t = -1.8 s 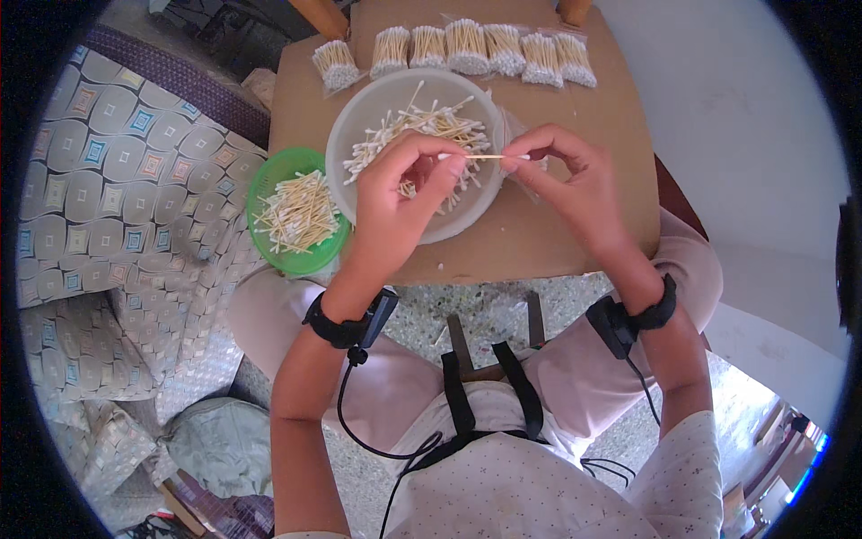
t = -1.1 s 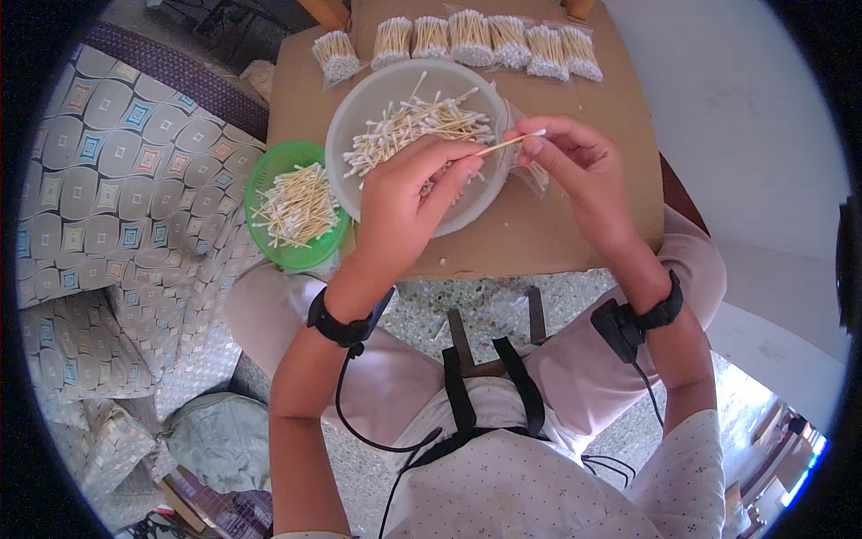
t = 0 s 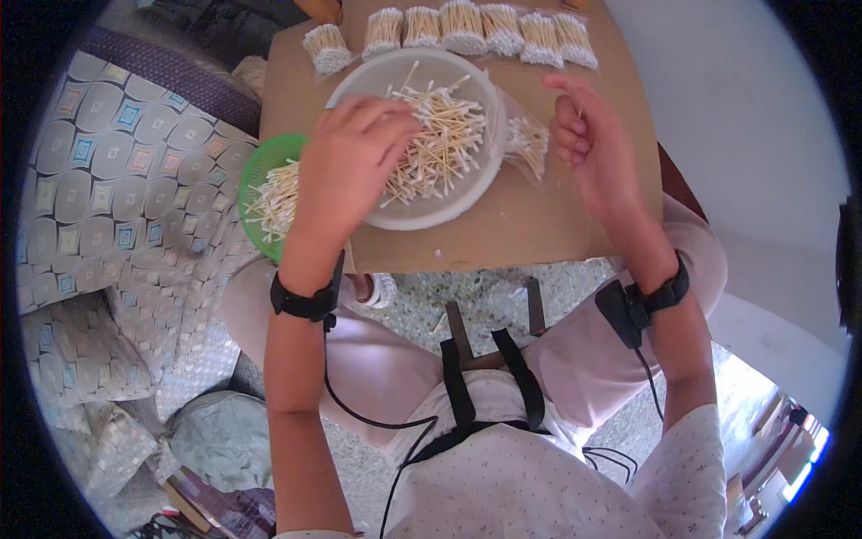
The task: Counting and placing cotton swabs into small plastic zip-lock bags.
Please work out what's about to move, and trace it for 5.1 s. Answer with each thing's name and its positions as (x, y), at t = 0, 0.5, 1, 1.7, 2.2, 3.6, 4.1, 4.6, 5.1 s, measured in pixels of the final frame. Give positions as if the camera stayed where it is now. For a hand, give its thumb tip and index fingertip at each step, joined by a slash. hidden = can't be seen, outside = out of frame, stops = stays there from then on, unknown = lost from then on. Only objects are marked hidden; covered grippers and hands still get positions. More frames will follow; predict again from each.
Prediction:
wooden cotton swab: (565, 124) (565, 136) (567, 139) (550, 150) (551, 147) hidden hidden hidden hidden
wooden cotton swab: hidden (493, 124) (501, 144) (466, 136) (470, 143) (539, 204) (547, 188) (549, 176) hidden
left hand: (407, 141)/(412, 128) (470, 149)/(469, 128) (486, 171)/(486, 160) (451, 147)/(452, 134) (459, 158)/(457, 142) (519, 231)/(525, 208) (519, 236)/(518, 226) (515, 228)/(521, 221) (396, 142)/(393, 129)
right hand: (571, 90)/(542, 86) (510, 130)/(500, 120) (514, 138)/(506, 121) (497, 152)/(494, 137) (494, 155)/(494, 141) (549, 120)/(538, 150) (565, 125)/(542, 139) (565, 126)/(546, 132) (569, 93)/(536, 94)

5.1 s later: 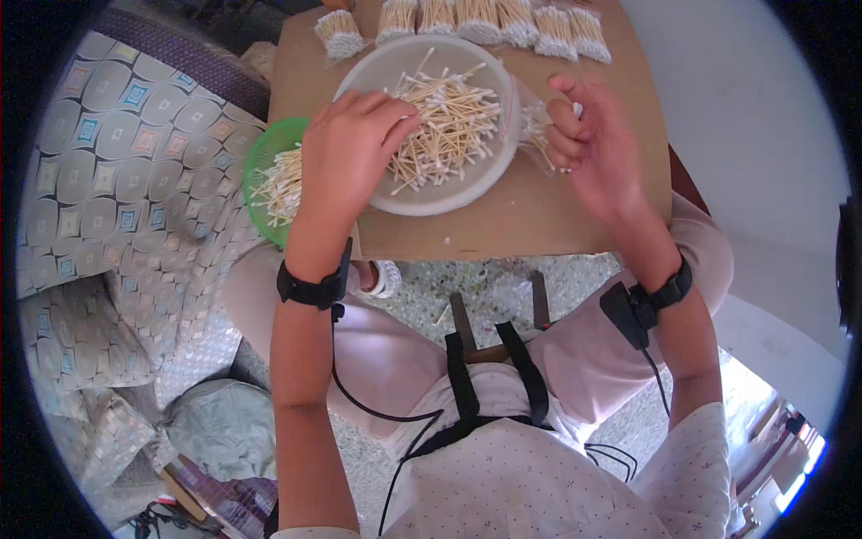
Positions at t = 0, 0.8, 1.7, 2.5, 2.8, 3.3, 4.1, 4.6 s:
wooden cotton swab: hidden (522, 135) (494, 125) (536, 155) (541, 166) (555, 176) hidden hidden
left hand: (409, 127)/(406, 114) (504, 163)/(500, 158) (472, 137)/(472, 124) (500, 167)/(500, 151) (513, 199)/(521, 183) (514, 214)/(539, 194) (415, 125)/(417, 106) (420, 124)/(420, 115)
right hand: (585, 85)/(552, 84) (526, 131)/(510, 124) (518, 129)/(505, 125) (522, 142)/(501, 140) (566, 105)/(540, 150) (575, 113)/(562, 144) (560, 114)/(530, 110) (553, 109)/(509, 135)

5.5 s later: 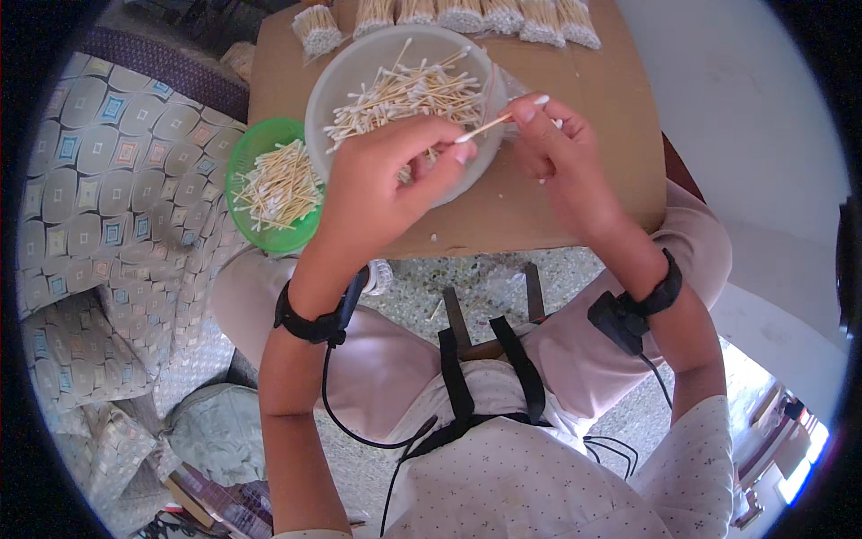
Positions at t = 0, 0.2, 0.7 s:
wooden cotton swab: (501, 120) (511, 124) (458, 157)
left hand: (456, 155)/(458, 146) (472, 168)/(472, 167) (448, 135)/(453, 124)
right hand: (518, 115)/(500, 122) (526, 107)/(513, 114) (465, 175)/(457, 181)

